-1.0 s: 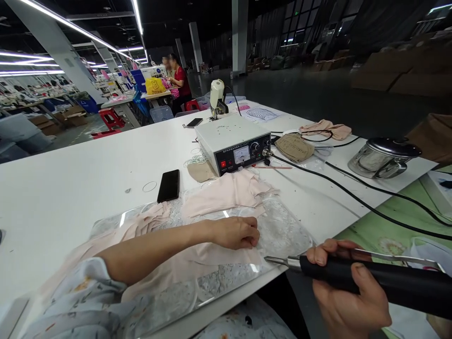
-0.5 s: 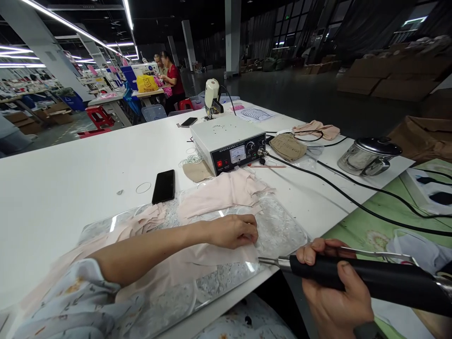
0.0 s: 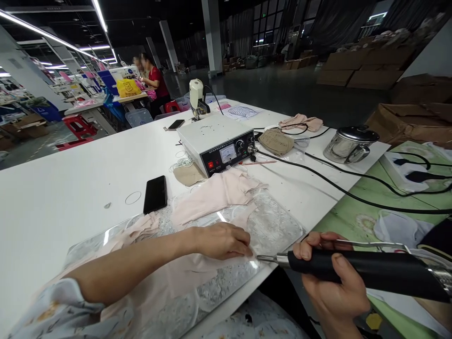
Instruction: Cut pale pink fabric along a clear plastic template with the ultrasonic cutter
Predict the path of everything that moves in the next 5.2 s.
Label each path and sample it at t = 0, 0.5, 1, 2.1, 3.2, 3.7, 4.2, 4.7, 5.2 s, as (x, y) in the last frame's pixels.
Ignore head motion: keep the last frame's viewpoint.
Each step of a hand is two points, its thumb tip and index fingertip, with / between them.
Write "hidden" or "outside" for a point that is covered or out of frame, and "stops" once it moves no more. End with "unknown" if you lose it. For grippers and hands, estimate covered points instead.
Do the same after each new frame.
black ultrasonic cutter handpiece: (367, 268) (361, 273) (348, 274) (344, 275) (339, 272) (332, 271) (342, 272) (359, 281) (353, 279)
pale pink fabric piece: (187, 271) (187, 271) (187, 275) (187, 280) (188, 279) (189, 279) (186, 278) (183, 277) (182, 282)
right hand: (335, 253)/(326, 240) (336, 259)/(328, 244) (335, 262)/(328, 248) (338, 263)/(332, 253) (330, 262)/(326, 255) (324, 261)/(319, 255) stops

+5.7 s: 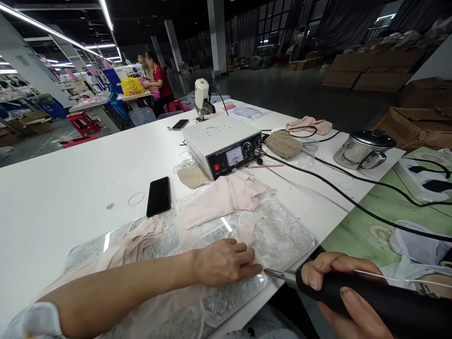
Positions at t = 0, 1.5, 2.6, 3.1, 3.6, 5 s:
black ultrasonic cutter handpiece: (372, 299) (350, 276) (348, 266) (344, 259) (364, 278) (361, 272)
pale pink fabric piece: (189, 294) (189, 297) (191, 296) (189, 298) (190, 285) (197, 270)
left hand: (248, 271)/(258, 266) (250, 273)/(257, 267) (248, 273)/(256, 267) (249, 275)/(258, 268) (246, 264)/(253, 259) (241, 251)/(254, 249)
right hand: (348, 281)/(342, 271) (324, 261)/(323, 253) (312, 249)/(314, 244) (301, 241)/(307, 240) (321, 258)/(320, 251) (321, 258)/(318, 254)

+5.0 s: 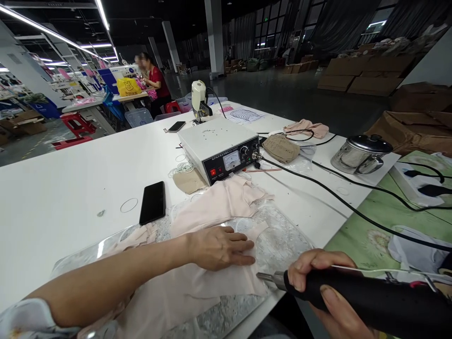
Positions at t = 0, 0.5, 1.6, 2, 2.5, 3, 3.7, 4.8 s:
black ultrasonic cutter handpiece: (366, 295) (362, 292) (353, 287) (344, 272) (342, 269) (350, 281) (355, 264) (354, 242)
right hand: (323, 276)/(319, 271) (328, 279)/(321, 272) (329, 273)/(325, 268) (313, 256)/(312, 250) (305, 254)/(307, 252) (314, 263)/(314, 258) (329, 247)/(329, 240) (310, 230)/(310, 221)

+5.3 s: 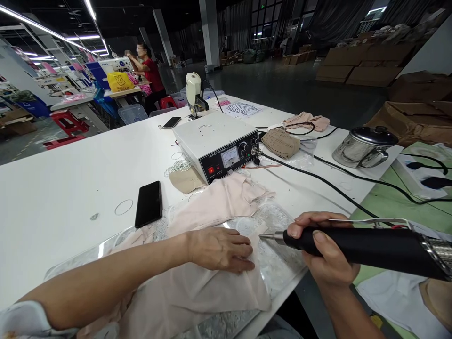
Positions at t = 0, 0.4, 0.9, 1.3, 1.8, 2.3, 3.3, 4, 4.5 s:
black ultrasonic cutter handpiece: (362, 246) (360, 248) (354, 246) (351, 246) (362, 260) (360, 259) (349, 263) (343, 257) (343, 252)
left hand: (244, 273)/(252, 266) (242, 274)/(251, 268) (242, 273)/(252, 267) (243, 273)/(252, 267) (243, 273)/(251, 267) (242, 274)/(250, 267) (240, 274)/(249, 270) (240, 274)/(247, 273) (241, 274)/(246, 275)
right hand: (316, 230)/(316, 221) (322, 235)/(321, 227) (314, 233)/(311, 227) (312, 234)/(310, 228) (324, 246)/(320, 238) (317, 245)/(313, 238) (318, 251)/(314, 241) (308, 248)/(307, 242) (307, 241)/(307, 238)

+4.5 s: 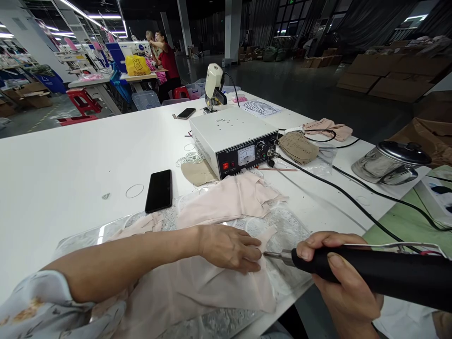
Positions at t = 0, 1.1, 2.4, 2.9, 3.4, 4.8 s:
black ultrasonic cutter handpiece: (370, 268) (370, 266) (354, 253) (325, 245) (302, 238) (302, 238)
pale pink fabric piece: (201, 284) (197, 289) (198, 301) (211, 294) outside outside
left hand: (247, 273)/(252, 274) (248, 264)/(256, 262) (239, 263)/(245, 259) (242, 266)/(239, 259) (260, 317)/(255, 325) outside
right hand: (330, 251)/(331, 248) (359, 260)/(357, 251) (345, 254)/(347, 247) unknown

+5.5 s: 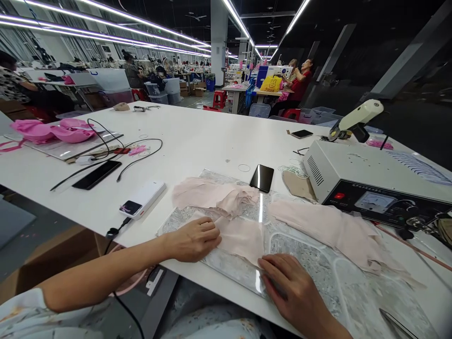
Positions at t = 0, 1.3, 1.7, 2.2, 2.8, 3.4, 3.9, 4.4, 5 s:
pale pink fabric piece: (233, 236) (211, 210) (212, 198) (211, 196) (216, 188) stops
pale pink fabric piece: (331, 229) (331, 229) (331, 229) (331, 229) (328, 221) (323, 219) (305, 218) (274, 249) (280, 252)
left hand: (216, 245)/(220, 244) (193, 194)/(205, 194) (202, 184)/(205, 187) (223, 218)/(228, 197) (286, 219)/(286, 217) (289, 217)/(288, 211) (281, 224)/(279, 229) (243, 252)/(239, 254) (288, 274)/(304, 273)
right hand: (270, 272)/(257, 264) (253, 200)/(247, 202) (233, 184)/(235, 179) (237, 206)/(230, 196) (332, 243)/(327, 232) (320, 236)/(327, 228) (308, 234)/(313, 225) (348, 288)/(327, 264) (369, 336)/(361, 314)

